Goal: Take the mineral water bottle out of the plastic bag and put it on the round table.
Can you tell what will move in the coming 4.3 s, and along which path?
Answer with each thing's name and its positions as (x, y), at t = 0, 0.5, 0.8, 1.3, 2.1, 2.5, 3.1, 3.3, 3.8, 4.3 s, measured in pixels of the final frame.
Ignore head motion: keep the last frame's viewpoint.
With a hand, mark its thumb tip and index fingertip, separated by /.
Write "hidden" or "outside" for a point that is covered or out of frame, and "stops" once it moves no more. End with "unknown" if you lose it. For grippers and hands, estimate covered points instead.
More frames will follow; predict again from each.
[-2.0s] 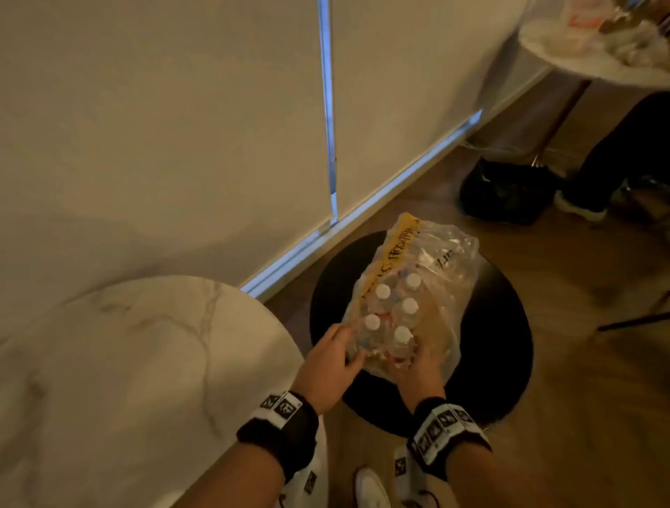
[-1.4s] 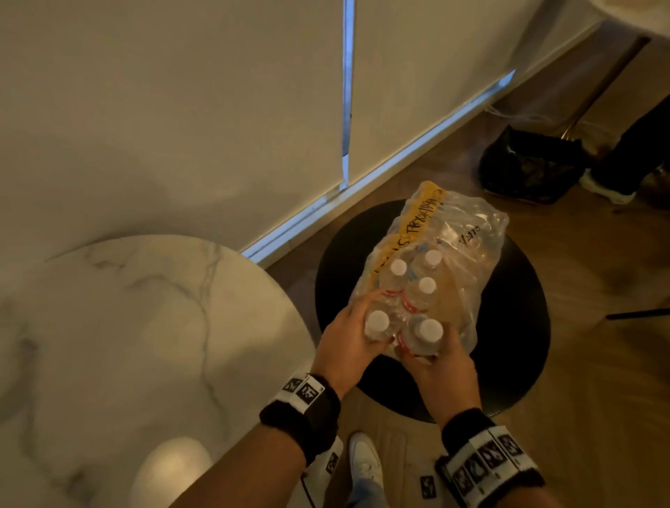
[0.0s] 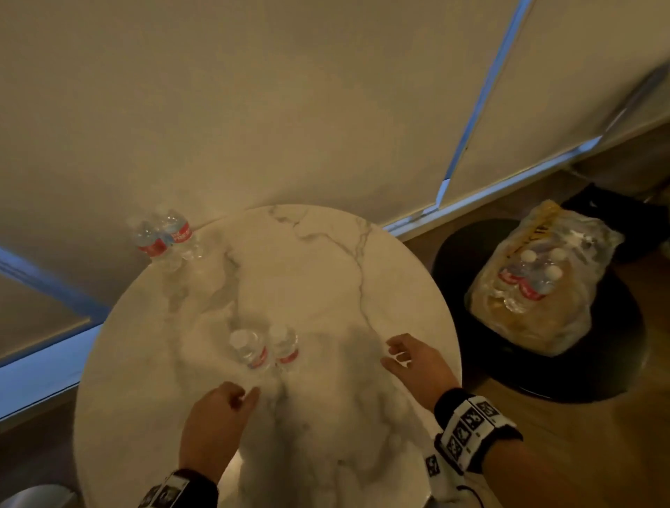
red-label water bottle: (516, 269) (516, 269) (514, 271) (525, 272) (272, 407) (263, 391) stops
red-label water bottle: (538, 284) (538, 284) (535, 289) (556, 289) (304, 388) (291, 386) stops
red-and-blue-label water bottle: (552, 261) (552, 261) (552, 261) (552, 261) (552, 261) (552, 261) (552, 261) (552, 261) (550, 270) (568, 277)
left hand: (261, 393)/(248, 404) (491, 303)/(483, 313) (535, 279)/(519, 271) (547, 286)/(535, 259) (294, 420)/(270, 394) (283, 426)/(257, 400) (471, 362)/(454, 373) (534, 301)/(522, 304) (545, 263)/(541, 251) (553, 281)/(538, 252)
right hand: (381, 360)/(386, 348) (531, 305)/(549, 302) (521, 293)/(529, 296) (539, 300)/(543, 281) (293, 416)/(305, 382) (286, 425)/(310, 380) (508, 324)/(512, 335) (544, 286)/(552, 287) (540, 272)/(539, 262) (553, 282)/(563, 262)

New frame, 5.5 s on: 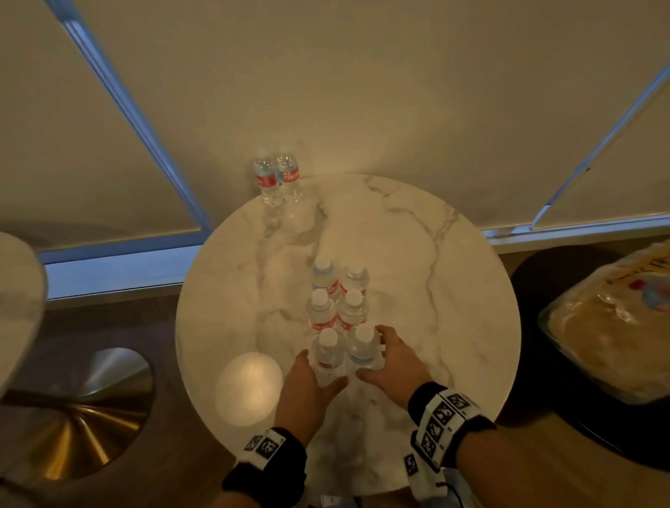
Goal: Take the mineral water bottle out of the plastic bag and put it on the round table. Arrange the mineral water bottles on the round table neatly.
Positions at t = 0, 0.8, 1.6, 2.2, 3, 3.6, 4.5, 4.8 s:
red-label water bottle: hidden hidden hidden outside (669, 338) (528, 330) (382, 384) (376, 371)
red-and-blue-label water bottle: (651, 292) (651, 292) outside outside outside (591, 318) (419, 363) (412, 360)
left hand: (347, 378)/(321, 354) (639, 318)/(635, 320) outside/(660, 304) outside/(663, 297) (659, 358)/(656, 336) (550, 350)/(527, 311) (392, 401)/(363, 359) (304, 345)/(297, 349)
right hand: (355, 373)/(374, 331) (648, 300)/(659, 311) (662, 338)/(657, 329) outside outside (582, 332)/(570, 308) (434, 374)/(423, 340) (420, 273)/(415, 266)

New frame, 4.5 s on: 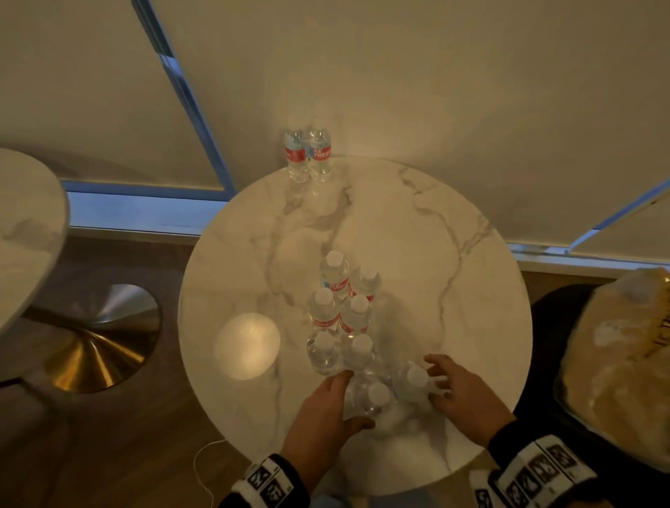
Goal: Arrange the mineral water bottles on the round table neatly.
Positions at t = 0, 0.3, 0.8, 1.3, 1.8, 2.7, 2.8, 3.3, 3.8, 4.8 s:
red-label water bottle: (335, 274) (335, 274) (336, 276) (353, 167) (344, 158) (344, 141) stops
red-label water bottle: (365, 284) (365, 284) (363, 277) (382, 167) (366, 156) (366, 145) stops
red-label water bottle: (325, 311) (325, 311) (325, 311) hidden hidden (324, 309) (325, 304) (300, 186) (299, 171) (294, 160)
red-label water bottle: (356, 315) (356, 315) (356, 315) hidden hidden (356, 313) (356, 304) (327, 182) (321, 166) (320, 163)
left hand: (376, 418)/(356, 367) (297, 350)/(289, 349) (345, 269)/(341, 252) (356, 145)/(355, 142) (348, 140)/(349, 125) (332, 309)/(336, 292) (328, 297)/(334, 283) (300, 163)/(301, 157) (300, 149)/(302, 139) (330, 364)/(339, 336)
right hand: (426, 399)/(423, 361) (435, 296)/(431, 286) (361, 265)/(369, 258) (384, 151)/(388, 144) (368, 144)/(371, 130) (355, 313)/(347, 297) (355, 299)/(350, 285) (324, 166)/(321, 154) (319, 153)/(319, 138) (357, 359)/(347, 336)

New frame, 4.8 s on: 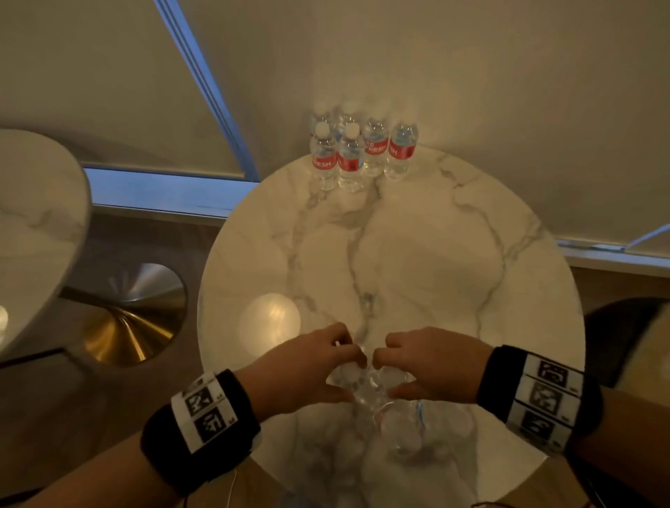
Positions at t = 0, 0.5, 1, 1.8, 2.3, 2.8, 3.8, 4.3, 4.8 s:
red-label water bottle: (351, 375) (379, 228) (376, 164) (375, 162) (375, 152) stops
red-and-blue-label water bottle: (388, 381) (406, 229) (401, 163) (398, 159) (406, 158) stops
red-label water bottle: (401, 429) (401, 429) (401, 429) (401, 429) (401, 429) (401, 429) (442, 224) (425, 176) (425, 175)
red-and-blue-label water bottle: (442, 422) (442, 422) (442, 422) (442, 422) (442, 422) (442, 422) (479, 214) (448, 137) (441, 131)
left hand: (356, 400)/(366, 365) (384, 220)/(390, 204) (380, 147)/(383, 139) (387, 135)/(374, 124) (387, 169)/(383, 160) (432, 413)/(427, 397) (466, 208)/(469, 197) (446, 144)/(443, 142) (446, 147)/(439, 136)
right hand: (387, 396)/(375, 365) (410, 220)/(410, 208) (406, 146)/(407, 133) (396, 130)/(415, 128) (427, 175)/(449, 165) (462, 416)/(452, 383) (488, 192)/(494, 187) (450, 120)/(454, 112) (442, 117)/(443, 115)

